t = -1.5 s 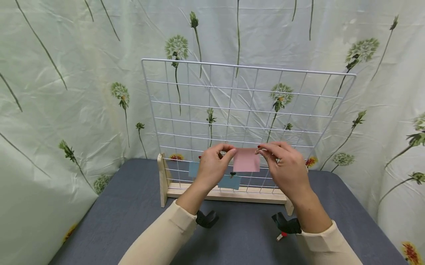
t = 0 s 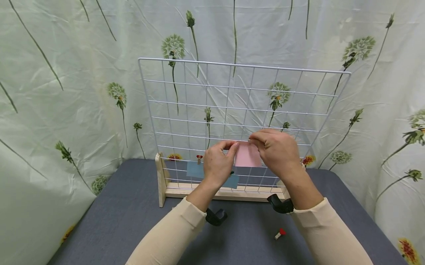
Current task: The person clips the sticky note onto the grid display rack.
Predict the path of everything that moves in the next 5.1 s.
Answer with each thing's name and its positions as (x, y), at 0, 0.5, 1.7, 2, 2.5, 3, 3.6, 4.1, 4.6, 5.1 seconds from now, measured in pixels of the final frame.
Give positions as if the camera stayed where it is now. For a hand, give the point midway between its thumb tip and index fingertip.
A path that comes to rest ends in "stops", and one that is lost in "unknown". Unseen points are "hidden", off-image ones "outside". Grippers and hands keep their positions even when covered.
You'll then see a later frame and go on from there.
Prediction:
left hand: (236, 144) (237, 143) (234, 156) (231, 162) (224, 176) (217, 187) (209, 205) (202, 213) (183, 211) (176, 216)
right hand: (249, 139) (248, 137) (251, 134) (259, 134) (265, 147) (263, 165) (258, 194) (260, 215) (269, 225) (273, 231)

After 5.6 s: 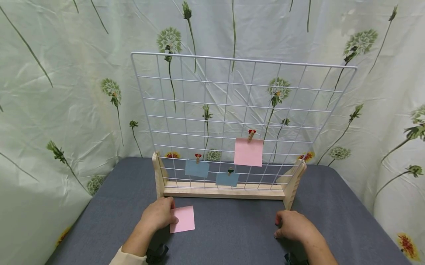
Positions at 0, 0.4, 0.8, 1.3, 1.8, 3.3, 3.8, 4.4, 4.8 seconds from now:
pink sticky note: (183, 219) (184, 219) (184, 217) (180, 212) (178, 209) (177, 193) (179, 188) (189, 174) (196, 156)
wooden clothespin with red heart: hidden hidden hidden (273, 229) (271, 221) (261, 226) (259, 229) (254, 234) (254, 235)
left hand: (172, 218) (171, 213) (174, 209) (175, 202) (175, 197) (175, 181) (173, 176) (182, 162) (183, 144)
right hand: (274, 233) (275, 233) (275, 234) (273, 232) (268, 228) (259, 228) (257, 229) (253, 234) (252, 235)

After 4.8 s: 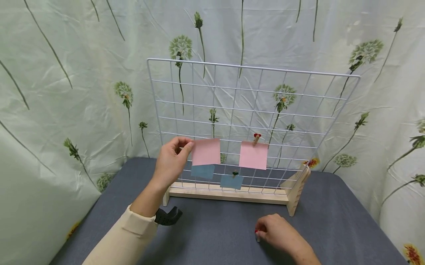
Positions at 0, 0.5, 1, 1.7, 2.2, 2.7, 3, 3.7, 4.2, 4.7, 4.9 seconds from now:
pink sticky note: (207, 152) (207, 139) (205, 136) stops
wooden clothespin with red heart: (257, 235) (257, 234) (255, 233) (249, 229) (246, 227) (240, 215) (233, 194) (226, 153) (214, 125) (206, 119) (205, 118)
left hand: (191, 144) (192, 132) (192, 127) stops
right hand: (255, 237) (254, 235) (253, 235) (247, 230) (244, 228) (238, 216) (233, 196) (226, 153) (213, 124) (205, 117) (204, 117)

